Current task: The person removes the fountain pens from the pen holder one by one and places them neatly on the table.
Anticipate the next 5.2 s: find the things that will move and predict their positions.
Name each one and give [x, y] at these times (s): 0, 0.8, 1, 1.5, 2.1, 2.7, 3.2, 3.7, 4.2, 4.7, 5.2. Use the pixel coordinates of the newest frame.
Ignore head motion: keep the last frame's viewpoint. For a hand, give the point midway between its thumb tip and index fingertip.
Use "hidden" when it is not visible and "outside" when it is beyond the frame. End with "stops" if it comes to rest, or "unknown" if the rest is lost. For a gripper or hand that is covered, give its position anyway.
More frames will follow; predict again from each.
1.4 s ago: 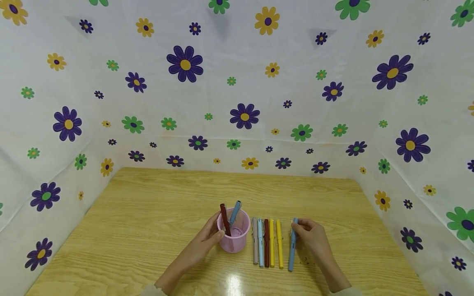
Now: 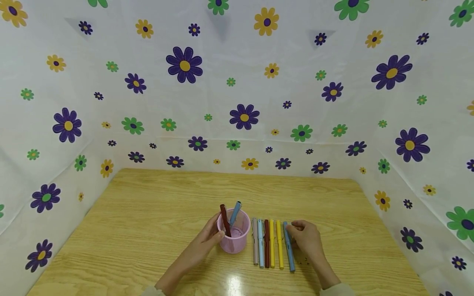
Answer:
blue fountain pen: [233, 220] [233, 220] [233, 220] [233, 220] [233, 220] [233, 220] [233, 219] [240, 211] [253, 200] [270, 194] [283, 199]
right hand: [289, 223] [290, 213] [288, 209] [271, 201] [252, 200] [237, 204] [236, 205] [247, 195] [265, 183] [280, 179] [292, 182]

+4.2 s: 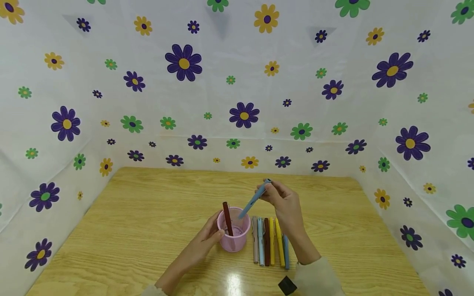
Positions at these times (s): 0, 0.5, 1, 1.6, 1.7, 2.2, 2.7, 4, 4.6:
blue fountain pen: [253, 199] [270, 193] [283, 198] [295, 209] [298, 210] [306, 221] [314, 230] [304, 241] [299, 243]
right hand: [265, 181] [280, 178] [292, 181] [303, 189] [305, 190] [313, 198] [319, 206] [306, 217] [301, 218]

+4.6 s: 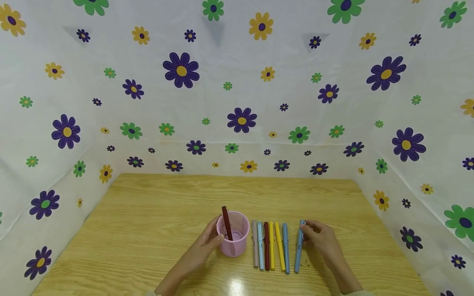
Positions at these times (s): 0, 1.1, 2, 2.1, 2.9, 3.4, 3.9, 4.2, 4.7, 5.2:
blue fountain pen: [299, 246] [296, 248] [290, 247] stops
right hand: [301, 221] [295, 224] [296, 219] [295, 217] [266, 204] [249, 203] [234, 203] [228, 205] [224, 209] [230, 205]

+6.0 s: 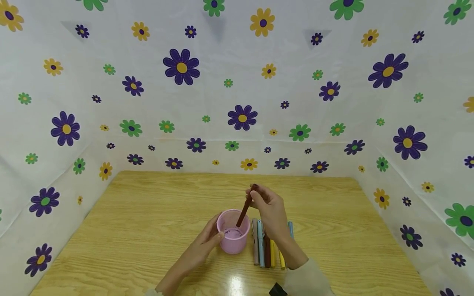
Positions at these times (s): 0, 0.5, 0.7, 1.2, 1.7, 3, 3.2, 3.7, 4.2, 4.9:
dark red fountain pen: [247, 206] [261, 200] [268, 200] [286, 203] [299, 209] [312, 225] [311, 229] [308, 236] [304, 241] [304, 244]
right hand: [251, 187] [266, 184] [273, 184] [290, 186] [302, 190] [314, 203] [312, 206] [308, 213] [303, 219] [302, 223]

